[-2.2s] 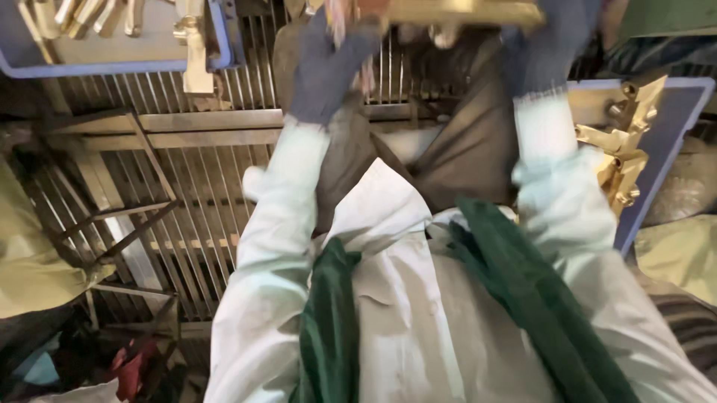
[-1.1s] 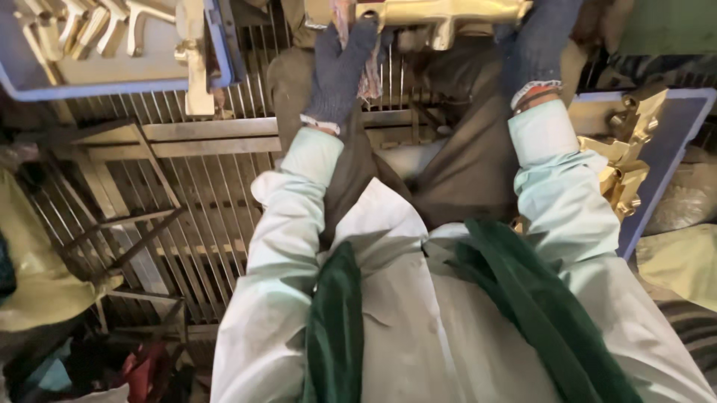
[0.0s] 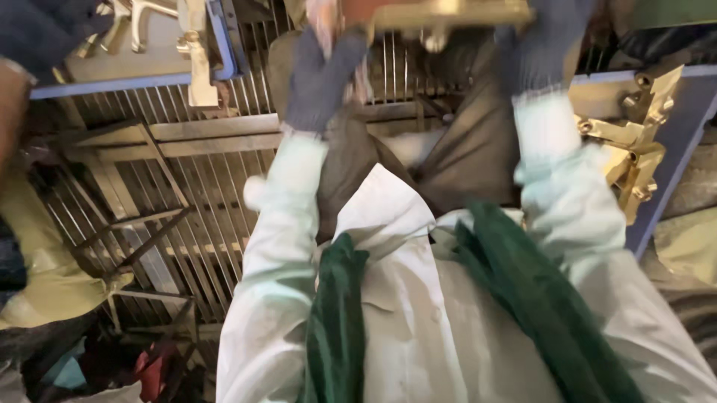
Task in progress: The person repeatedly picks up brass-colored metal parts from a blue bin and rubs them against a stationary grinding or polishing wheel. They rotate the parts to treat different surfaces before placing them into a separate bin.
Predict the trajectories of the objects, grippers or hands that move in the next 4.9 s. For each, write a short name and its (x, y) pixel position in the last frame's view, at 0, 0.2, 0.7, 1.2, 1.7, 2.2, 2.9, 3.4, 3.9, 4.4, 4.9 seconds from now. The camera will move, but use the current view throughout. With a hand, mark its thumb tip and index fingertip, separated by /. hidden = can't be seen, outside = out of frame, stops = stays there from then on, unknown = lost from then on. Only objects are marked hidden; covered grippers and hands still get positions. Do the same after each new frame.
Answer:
brass faucet body: (443, 13) (440, 60) (430, 11) outside (394, 4) (411, 1) (409, 2) outside outside outside (460, 135)
multicolored rag: (338, 34) (319, 66) (346, 49) (331, 38) (319, 45) (336, 44) (333, 46) (349, 43) (327, 44) (361, 37) (345, 89)
left hand: (357, 48)/(349, 22) (353, 102)/(344, 53) (354, 27)/(349, 14) (333, 16)/(338, 12) (317, 20)/(324, 22) (335, 18)/(345, 19) (332, 20)/(341, 17) (351, 17)/(358, 14) (327, 14)/(334, 12) (363, 7)/(373, 9) (371, 149)/(361, 85)
right hand: (511, 17)/outside (529, 38)/(555, 22) unknown

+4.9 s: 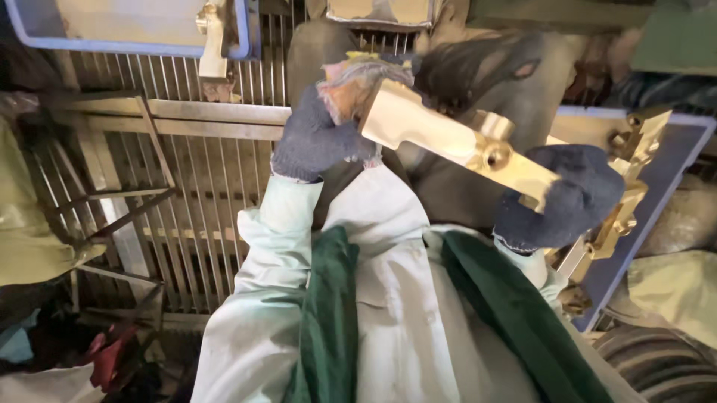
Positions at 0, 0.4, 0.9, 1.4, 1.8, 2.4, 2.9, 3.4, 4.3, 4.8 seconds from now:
brass faucet body: (462, 143) (470, 189) (462, 168) (420, 16) (430, 9) (428, 159) (445, 150) (471, 57) (458, 15) (454, 13)
multicolored rag: (356, 84) (346, 122) (329, 117) (323, 29) (348, 36) (322, 100) (334, 109) (374, 66) (377, 35) (373, 38)
left hand: (373, 146)/(372, 83) (359, 151)/(345, 104) (355, 162)/(342, 113) (345, 31)/(344, 23) (362, 8)/(359, 19) (329, 104)/(335, 92) (375, 148)/(370, 104) (398, 84)/(396, 49) (391, 13)/(392, 16) (384, 17)/(383, 23)
right hand: (547, 193)/(572, 168) (591, 229)/(602, 205) (567, 176)/(574, 164) (480, 36)/(491, 22) outside (447, 163)/(446, 132) (550, 166)/(523, 134) (547, 53)/(553, 40) outside/(533, 1) (510, 23)/outside

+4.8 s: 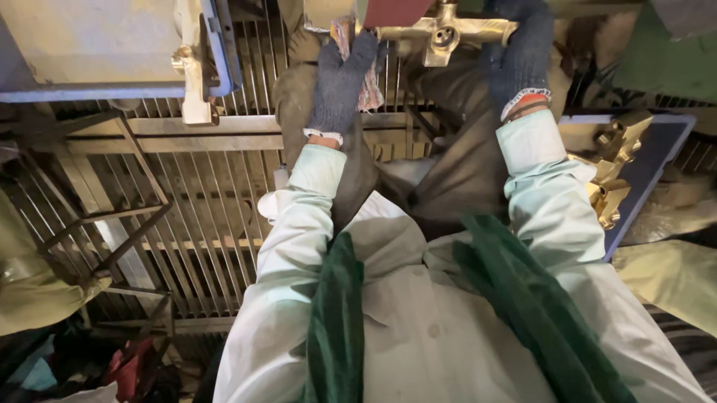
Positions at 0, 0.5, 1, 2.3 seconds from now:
brass faucet body: (437, 30) (432, 32) (443, 68) (443, 36)
multicolored rag: (356, 62) (352, 66) (341, 93) (360, 71)
left hand: (366, 41)/(365, 45) (358, 42)/(358, 41) (356, 88)/(345, 81) (371, 45)/(369, 38)
right hand: (493, 35)/(511, 5) (502, 29)/(517, 12) (522, 59)/(539, 47) (505, 51)/(519, 38)

